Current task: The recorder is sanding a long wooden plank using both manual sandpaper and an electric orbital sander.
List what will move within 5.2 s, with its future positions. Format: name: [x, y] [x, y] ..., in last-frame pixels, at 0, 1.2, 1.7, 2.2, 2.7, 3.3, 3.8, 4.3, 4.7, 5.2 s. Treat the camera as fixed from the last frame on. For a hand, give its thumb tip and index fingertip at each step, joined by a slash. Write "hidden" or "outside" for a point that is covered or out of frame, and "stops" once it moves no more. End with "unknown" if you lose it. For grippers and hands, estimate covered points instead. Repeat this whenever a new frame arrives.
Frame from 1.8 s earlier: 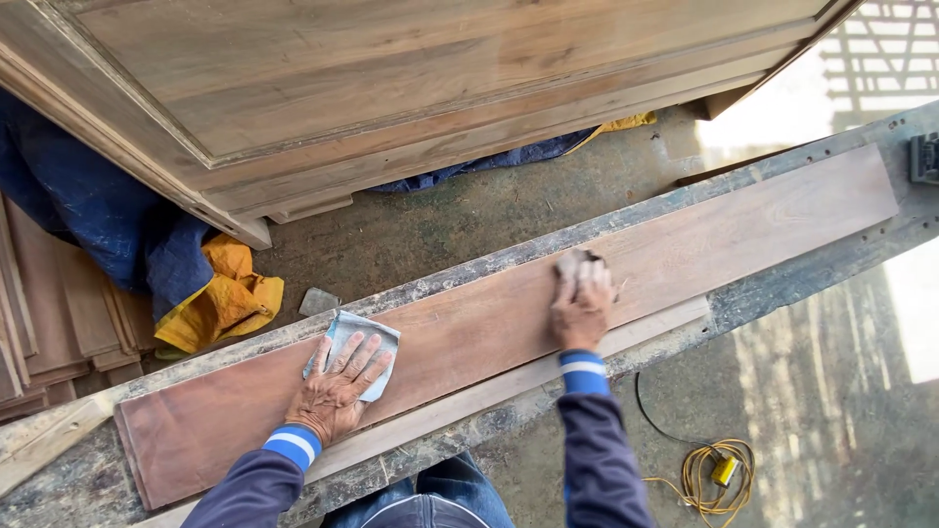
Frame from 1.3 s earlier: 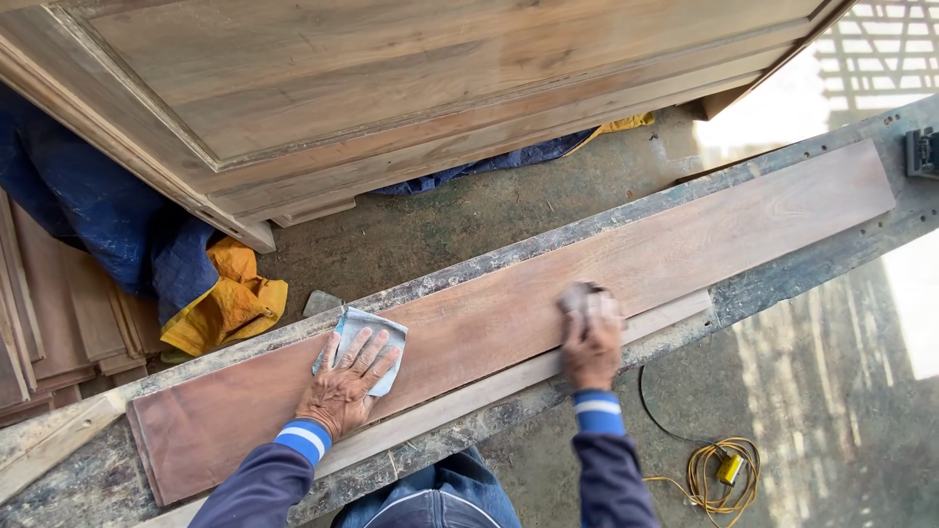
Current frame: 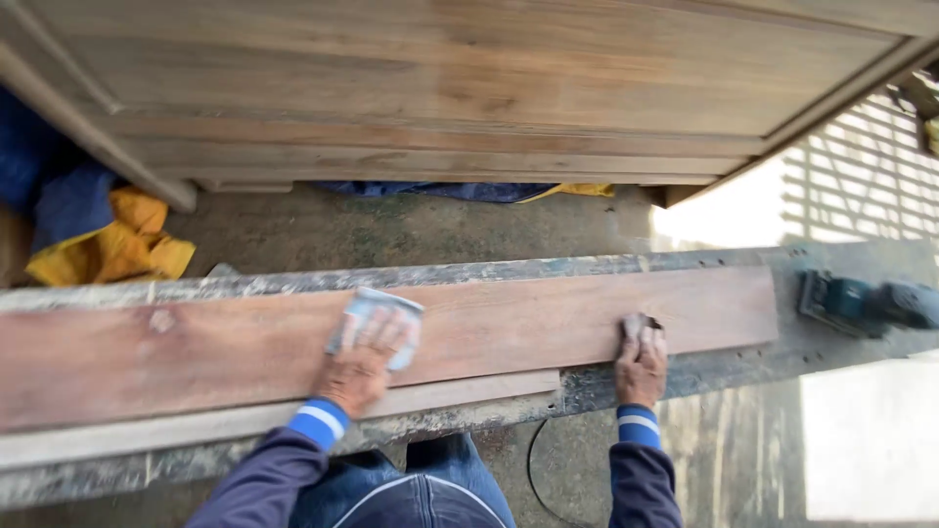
folded light blue sandpaper sheet: [377, 327] [105, 265] [162, 303] [214, 342] [217, 334] [222, 330] [224, 328] [222, 324] stops
small gray-brown sanding pad: [640, 331] [218, 280] [247, 290] [78, 269] [150, 278] [101, 281] [103, 276] [124, 269] [130, 274] [121, 261]
left hand: [385, 363]/[410, 324] [161, 270]/[114, 238] [220, 308]/[166, 277] [261, 338]/[206, 322] [269, 329]/[208, 314] [269, 328]/[215, 309] [268, 324]/[213, 307] [269, 322]/[211, 304] [274, 322]/[215, 302] [273, 321]/[217, 299]
right hand: [630, 333]/[641, 319] [224, 306]/[214, 267] [266, 309]/[242, 280] [100, 277]/[69, 260] [170, 289]/[138, 269] [129, 298]/[87, 273] [130, 294]/[87, 266] [155, 289]/[114, 259] [155, 294]/[117, 265] [150, 283]/[111, 253]

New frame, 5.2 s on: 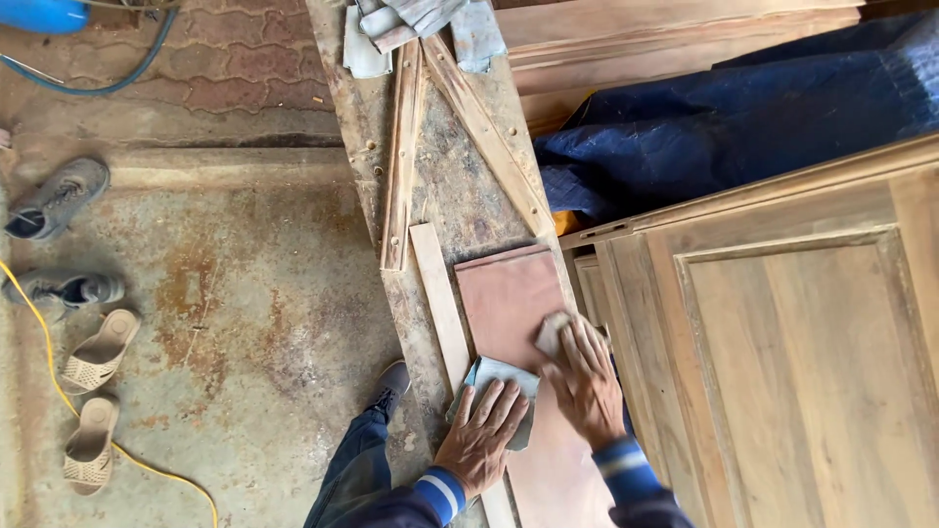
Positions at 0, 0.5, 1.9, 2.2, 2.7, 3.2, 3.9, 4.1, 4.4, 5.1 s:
folded light blue sandpaper sheet: [496, 400] [491, 395] [520, 316] [511, 301] [519, 305] [475, 270] [456, 252] [451, 228] [461, 265] [445, 366]
small gray-brown sanding pad: [559, 336] [532, 308] [510, 500] outside [464, 337] [437, 333] [390, 310] [468, 491] [409, 347] [412, 499]
left hand: [505, 445]/[522, 397] [507, 441]/[522, 390] [518, 359]/[545, 329] [513, 331]/[527, 317] [526, 321]/[527, 324] [486, 259]/[460, 273] [462, 240]/[456, 253] [454, 218]/[456, 233] [451, 267]/[469, 259] [407, 405]/[459, 401]
right hand: [545, 363]/[562, 326] [518, 334]/[541, 299] [482, 521]/[527, 490] outside [420, 323]/[459, 316] [388, 326]/[449, 331] [353, 311]/[400, 298] [442, 482]/[482, 492] [366, 341]/[421, 345] [379, 494]/[427, 501]

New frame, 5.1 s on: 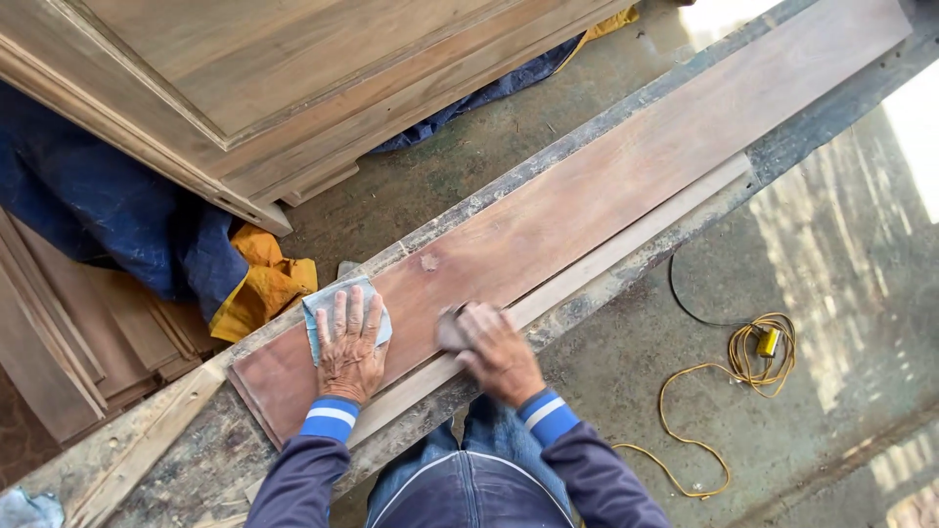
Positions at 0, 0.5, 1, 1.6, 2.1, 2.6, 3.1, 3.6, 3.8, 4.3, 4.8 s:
folded light blue sandpaper sheet: [345, 315] [340, 347] [363, 364] [351, 363] [351, 365] [349, 366] [352, 367] [350, 371] [353, 376] [312, 357] [387, 299]
small gray-brown sanding pad: [461, 327] [501, 228] [368, 263] [354, 289] [371, 283] [409, 267] [459, 257] [408, 286] [403, 301] [516, 264] [517, 277]
left hand: [389, 340]/[377, 294] [380, 368]/[364, 324] [391, 394]/[392, 349] [376, 391]/[383, 349] [370, 396]/[385, 357] [364, 395]/[381, 363] [368, 394]/[384, 361] [368, 399]/[385, 366] [368, 405]/[390, 371] [355, 381]/[338, 340] [427, 333]/[415, 284]
right hand: [458, 357]/[461, 314] [500, 257]/[513, 221] [371, 291]/[367, 250] [356, 314]/[352, 279] [373, 309]/[370, 276] [402, 291]/[408, 256] [457, 276]/[464, 248] [408, 306]/[408, 273] [402, 322]/[408, 287] [504, 287]/[517, 256] [513, 299]/[528, 268]

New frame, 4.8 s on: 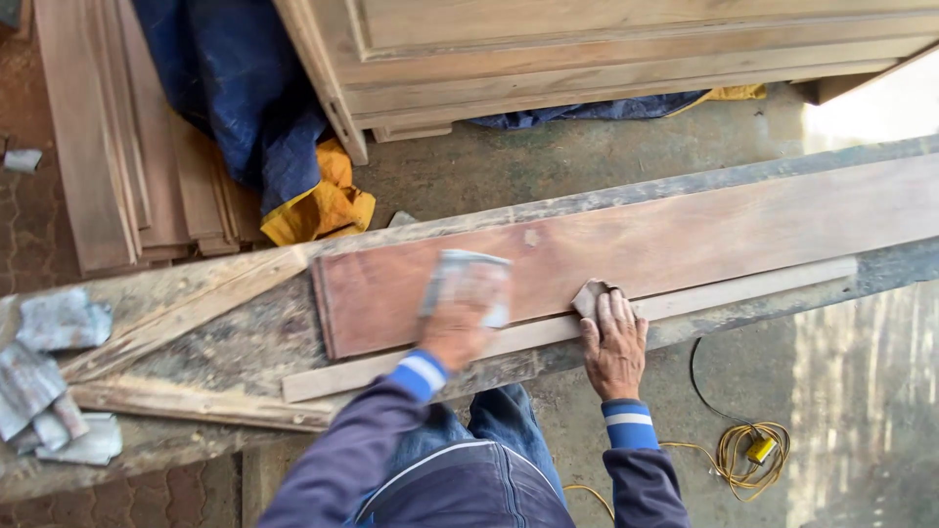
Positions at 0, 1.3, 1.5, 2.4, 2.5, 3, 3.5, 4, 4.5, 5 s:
folded light blue sandpaper sheet: [468, 287] [465, 277] [440, 277] [436, 291] [437, 290] [438, 288] [441, 290] [453, 305] [375, 349] [365, 322]
small gray-brown sanding pad: [596, 301] [683, 248] [683, 249] [625, 309] [699, 277] [648, 304] [541, 280] [660, 239] [345, 277] [377, 258]
left hand: [497, 331]/[501, 281] [507, 293]/[487, 252] [484, 273]/[453, 244] [466, 322]/[466, 281] [468, 322]/[466, 279] [469, 321]/[467, 278] [473, 322]/[472, 279] [502, 344]/[488, 296] [408, 380]/[426, 341] [415, 368]/[416, 320]
right hand: [587, 321]/[608, 295] [672, 272]/[689, 243] [674, 274]/[692, 244] [622, 338]/[634, 299] [685, 297]/[710, 271] [639, 329]/[658, 294] [534, 307]/[550, 261] [646, 257]/[670, 237] [339, 309]/[339, 266] [372, 285]/[389, 238]

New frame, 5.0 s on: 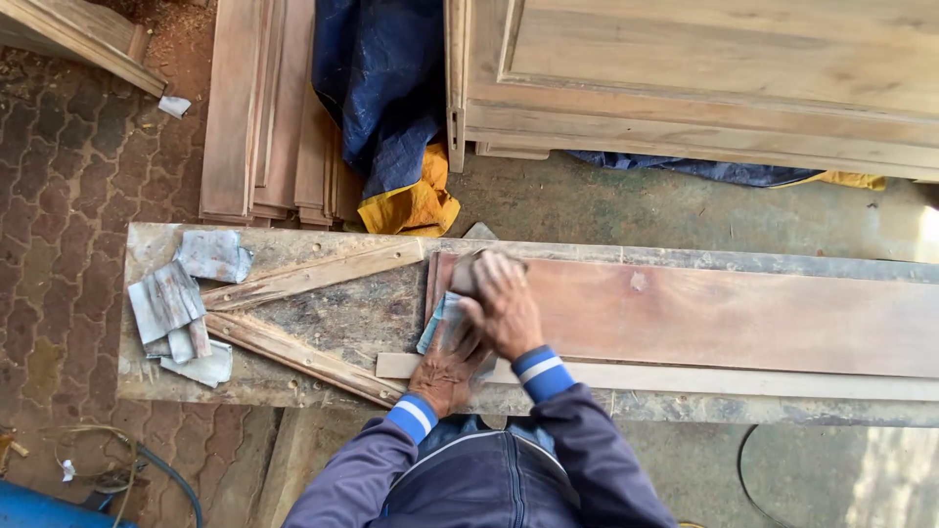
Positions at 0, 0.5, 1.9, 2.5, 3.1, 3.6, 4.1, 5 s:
folded light blue sandpaper sheet: [450, 330] [581, 287] [478, 236] [461, 254] [516, 305] [670, 313] stops
small gray-brown sanding pad: [478, 273] [688, 303] [518, 314] [456, 315] [584, 343] [842, 367] outside [784, 368]
left hand: [489, 382]/[498, 337] [606, 317]/[608, 272] [499, 266]/[508, 242] [481, 285]/[487, 250] [530, 349]/[542, 303] [685, 356]/[699, 312] stops
right hand: [469, 297]/[492, 256] [672, 320]/[695, 301] [519, 342]/[519, 305] [431, 345]/[436, 304] [576, 364]/[597, 333] [810, 374]/[840, 359] [931, 333]/outside [758, 388]/[798, 359]

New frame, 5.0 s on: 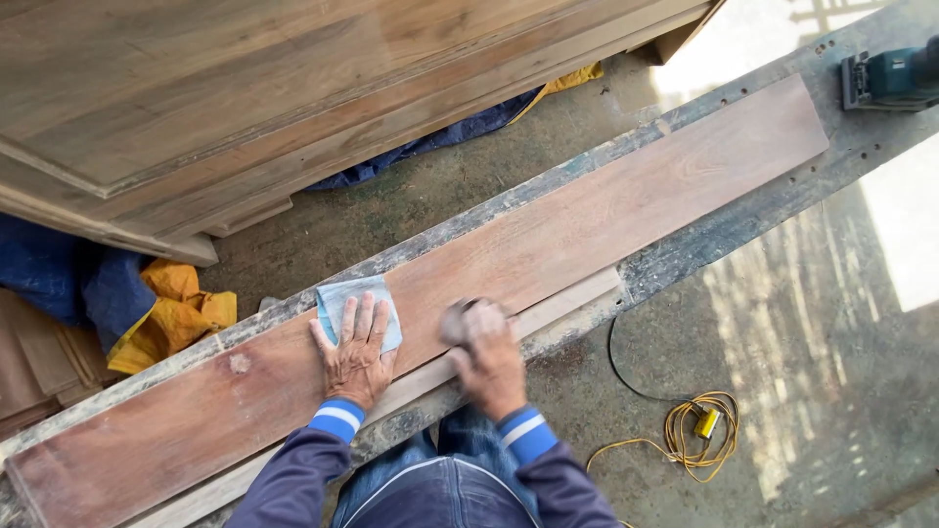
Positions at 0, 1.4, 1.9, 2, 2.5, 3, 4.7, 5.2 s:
folded light blue sandpaper sheet: [358, 315] [554, 226] [477, 296] [437, 333] [296, 456] outside hidden hidden
small gray-brown sanding pad: [465, 321] hidden [540, 286] [495, 325] [296, 456] [115, 411] hidden hidden
left hand: [395, 346]/[385, 303] [569, 243]/[566, 211] [445, 324]/[442, 308] [411, 371]/[409, 351] [310, 456]/[302, 432] outside/[79, 520] [263, 453]/[237, 407] [511, 457]/[513, 406]

